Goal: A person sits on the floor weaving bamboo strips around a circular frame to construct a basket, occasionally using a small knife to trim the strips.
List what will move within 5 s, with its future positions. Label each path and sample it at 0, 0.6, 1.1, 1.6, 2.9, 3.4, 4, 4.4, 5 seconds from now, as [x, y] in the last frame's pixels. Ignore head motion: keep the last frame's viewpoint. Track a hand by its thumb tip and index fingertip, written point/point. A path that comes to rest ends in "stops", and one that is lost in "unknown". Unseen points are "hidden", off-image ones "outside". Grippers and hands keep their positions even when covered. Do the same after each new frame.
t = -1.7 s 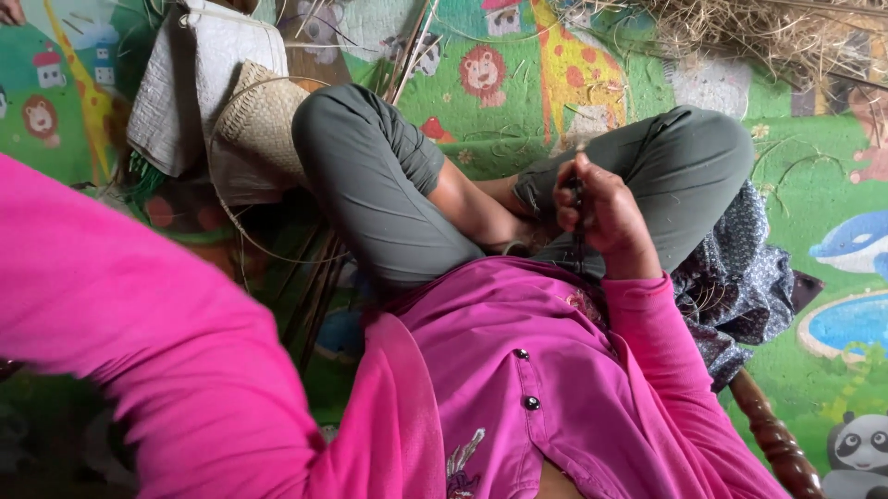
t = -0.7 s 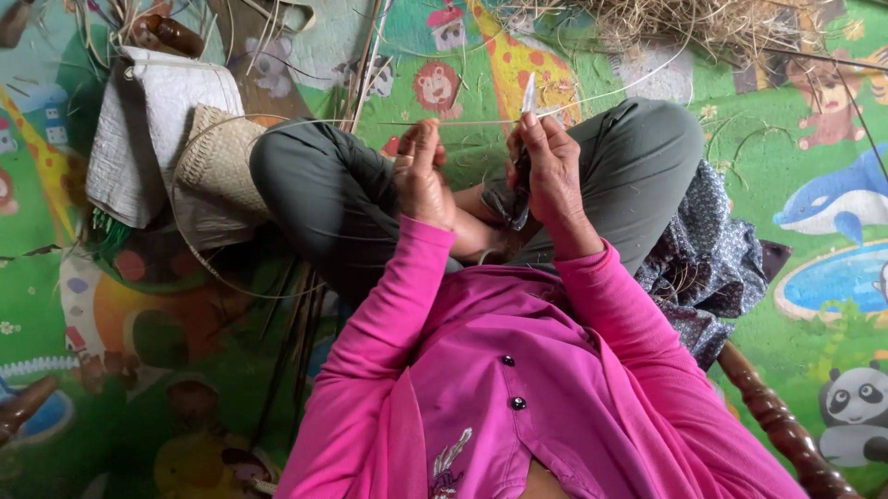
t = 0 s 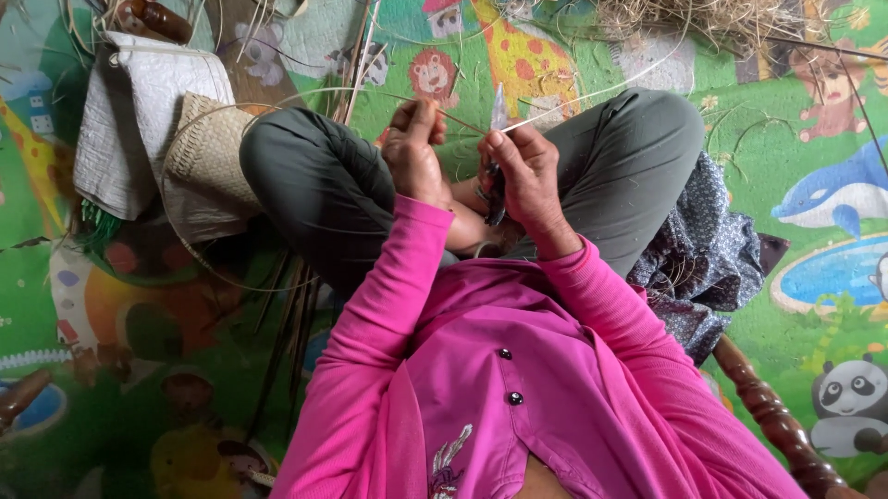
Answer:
small knife with black handle: [497, 152] [538, 151] [496, 165] [530, 154] [584, 155] [513, 162] [541, 169] [584, 154] [645, 172]
long thin bamboo strip: [441, 112] [367, 126] [435, 147] [356, 143] [381, 134] [474, 145] [423, 145] [370, 121] [255, 113]
left hand: [425, 101]/[427, 105] [248, 84]/[266, 76] [466, 150]/[467, 151] [287, 134]/[286, 142] [263, 126]/[271, 139] [482, 159]/[491, 156] [386, 135]/[392, 144] [246, 108]/[258, 120] [204, 87]/[207, 83]
right hand: [496, 135]/[490, 148] [541, 137]/[528, 147] [497, 147]/[493, 163] [539, 140]/[519, 153] [597, 135]/[574, 145] [508, 149]/[505, 164] [546, 144]/[529, 155] [598, 128]/[576, 139] [687, 105]/[657, 119]

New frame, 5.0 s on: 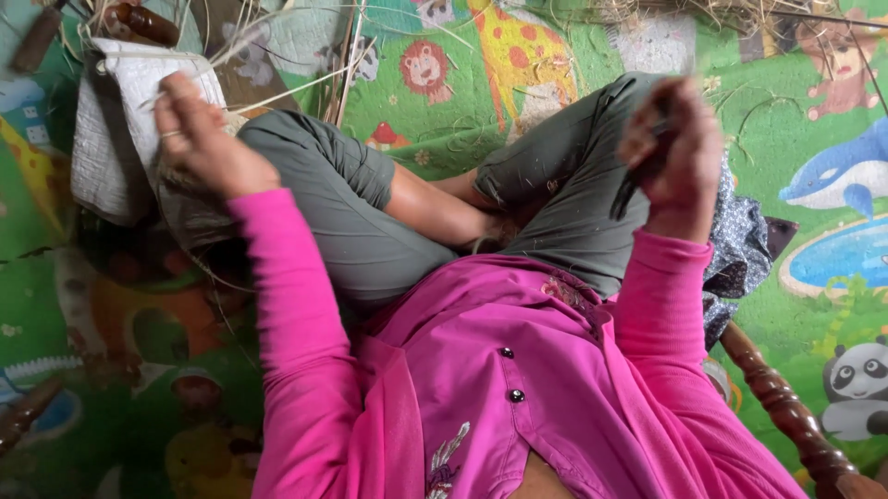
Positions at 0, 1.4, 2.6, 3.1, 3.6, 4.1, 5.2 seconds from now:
small knife with black handle: [645, 155] [550, 147] [499, 165] [679, 90] [487, 161] [487, 163] [471, 175]
long thin bamboo strip: [243, 108] [332, 138] [463, 209] [420, 171] [471, 164] [454, 165] [409, 153]
left hand: [188, 82]/[192, 79] [197, 158]/[213, 163] [476, 194]/[465, 191] [403, 183]/[408, 181] [464, 158]/[461, 178] [457, 168]/[458, 167] [410, 176]/[398, 149]
right hand: [688, 84]/[657, 99] [562, 102]/[538, 131] [487, 145]/[487, 173] [723, 18]/[701, 40] [464, 196]/[465, 158] [468, 166]/[477, 176] [458, 177]/[461, 192]

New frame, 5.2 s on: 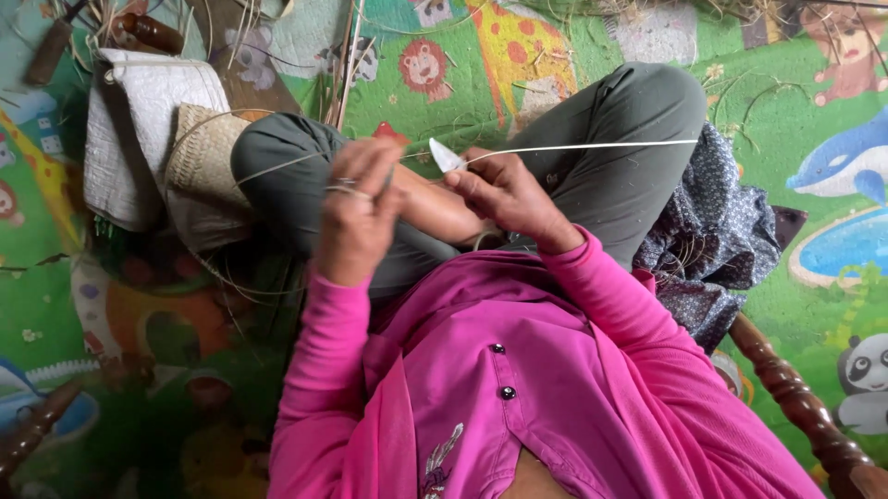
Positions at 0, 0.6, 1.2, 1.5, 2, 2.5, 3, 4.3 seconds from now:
small knife with black handle: [465, 176] [530, 166] [482, 173] [471, 185] [541, 167] [459, 203] [524, 186] [508, 184]
long thin bamboo strip: [402, 157] [390, 164] [387, 231] [433, 191] [355, 203] [414, 229] [435, 211] [455, 208]
left hand: [403, 179]/[390, 153] [294, 174]/[296, 182] [357, 187]/[344, 162] [449, 194]/[447, 190] [270, 232]/[272, 231] [422, 229]/[412, 208] [429, 216]/[428, 219] [456, 219]/[456, 214]
right hand: [452, 179]/[456, 193] [531, 144]/[522, 162] [471, 177]/[472, 183] [456, 191]/[461, 200] [534, 146]/[529, 170] [443, 215]/[443, 205] [523, 161]/[519, 183] [503, 146]/[497, 181]

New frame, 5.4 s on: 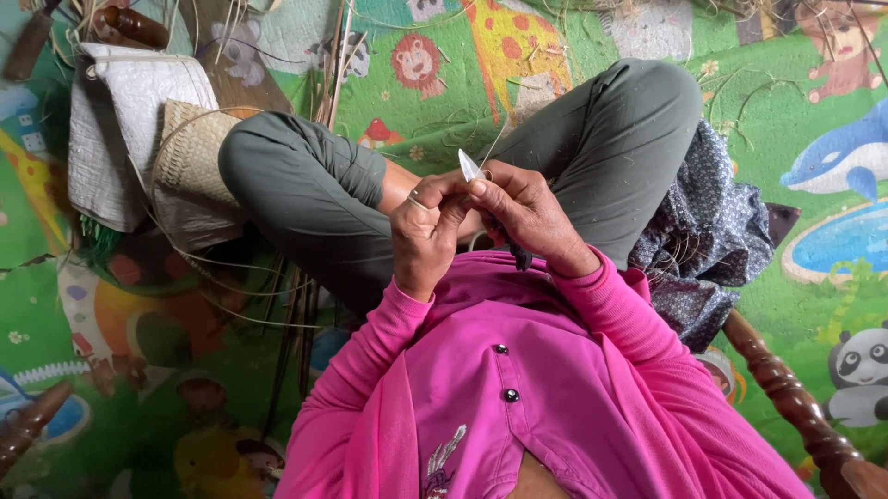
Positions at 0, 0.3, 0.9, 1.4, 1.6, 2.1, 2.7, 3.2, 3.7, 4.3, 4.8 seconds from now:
small knife with black handle: [490, 204] [500, 232] [706, 178] hidden hidden hidden hidden hidden [750, 219] [523, 195] [501, 184]
long thin bamboo strip: [447, 197] [387, 186] [392, 167] [447, 153] [530, 180] [498, 184] [450, 179] [454, 178] [378, 157] [464, 177] [459, 197]
left hand: [476, 192]/[474, 189] [419, 170]/[429, 166] [399, 148]/[398, 143] [498, 153]/[502, 145] [569, 169]/[569, 159] [463, 203]/[471, 198] [440, 193]/[441, 192] [451, 186]/[455, 183] [394, 152]/[403, 147] [467, 179]/[468, 175] [481, 191]/[479, 186]
right hand: [472, 184]/[480, 214] [498, 215]/[512, 235] [701, 197]/[708, 182] [682, 166]/[698, 143] [538, 202]/[525, 181] [779, 78]/[763, 92] [706, 191]/[695, 197] [661, 207]/[683, 194] [754, 197]/[779, 174] [525, 198]/[519, 200] [489, 185]/[492, 197]

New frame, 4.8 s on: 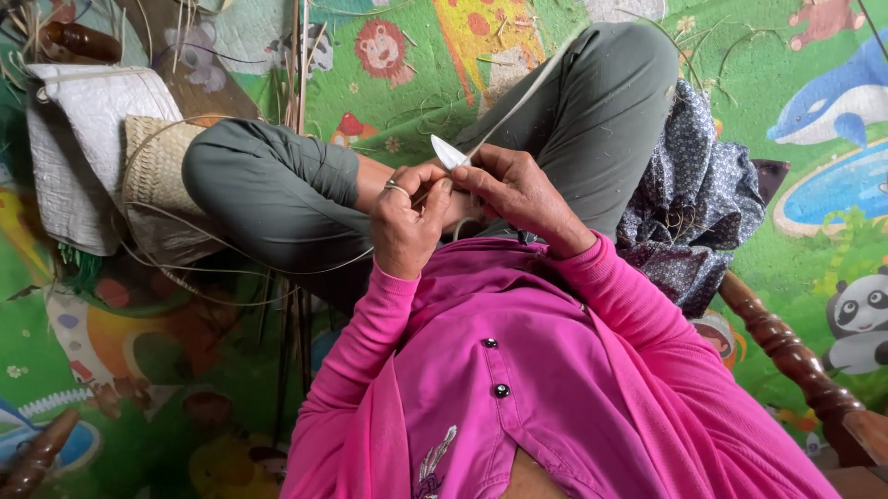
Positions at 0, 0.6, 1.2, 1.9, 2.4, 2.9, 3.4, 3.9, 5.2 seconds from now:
small knife with black handle: [469, 171] [474, 172] [512, 191] [489, 229] [514, 231] [514, 231] [514, 231] [514, 231] [506, 186]
long thin bamboo strip: [430, 187] [437, 192] [371, 284] [411, 278] [370, 284] [370, 284] [370, 284] [370, 284] [418, 233]
left hand: [446, 181]/[443, 176] [455, 191]/[451, 184] [456, 247]/[455, 242] [382, 294]/[389, 281] [135, 240]/[120, 224] [260, 21]/[268, 28] [267, 44]/[274, 59] [275, 55]/[283, 68] [421, 242]/[429, 239]
right hand: [454, 174]/[460, 186] [464, 176]/[468, 184] [493, 181]/[497, 196] [477, 249]/[468, 221] [535, 160]/[528, 145] [547, 125]/[544, 117] [541, 125]/[539, 118] [541, 122]/[540, 119] [495, 198]/[488, 182]

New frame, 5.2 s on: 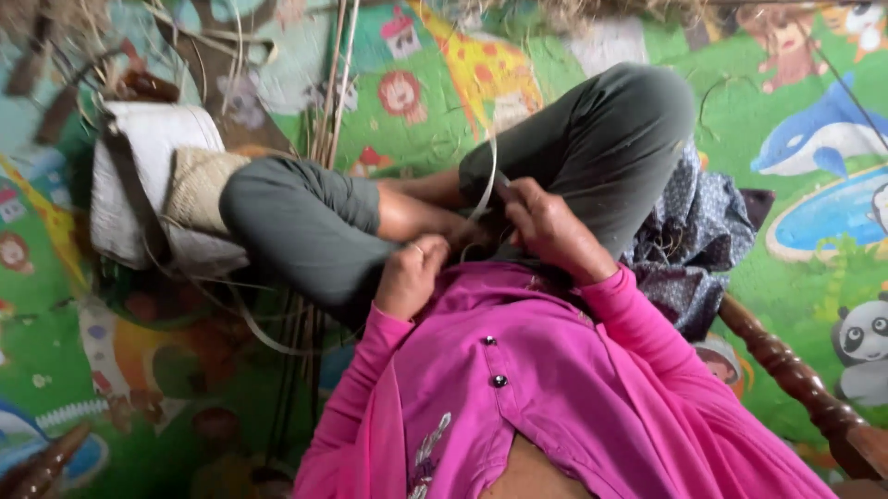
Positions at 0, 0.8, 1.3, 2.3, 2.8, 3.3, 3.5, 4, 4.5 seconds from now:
small knife with black handle: [519, 205] [493, 248] [500, 260] [516, 251] [645, 178] [628, 180] [625, 167] hidden hidden
long thin bamboo strip: [437, 249] [303, 276] [318, 265] [291, 320] [229, 347] [332, 311] [299, 252] [352, 309] [408, 259]
left hand: [440, 254]/[447, 252] [304, 275]/[309, 263] [317, 272]/[321, 261] [267, 318]/[276, 304] [221, 354]/[237, 334] outside outside [420, 230]/[422, 222] [393, 272]/[394, 266]
right hand: [509, 214]/[503, 200] [492, 263]/[495, 252] [492, 277]/[494, 268] [506, 262]/[496, 248] [638, 187]/[639, 175] [624, 186]/[626, 172] [617, 178]/[621, 170] [561, 208]/[566, 185] [563, 195]/[554, 203]

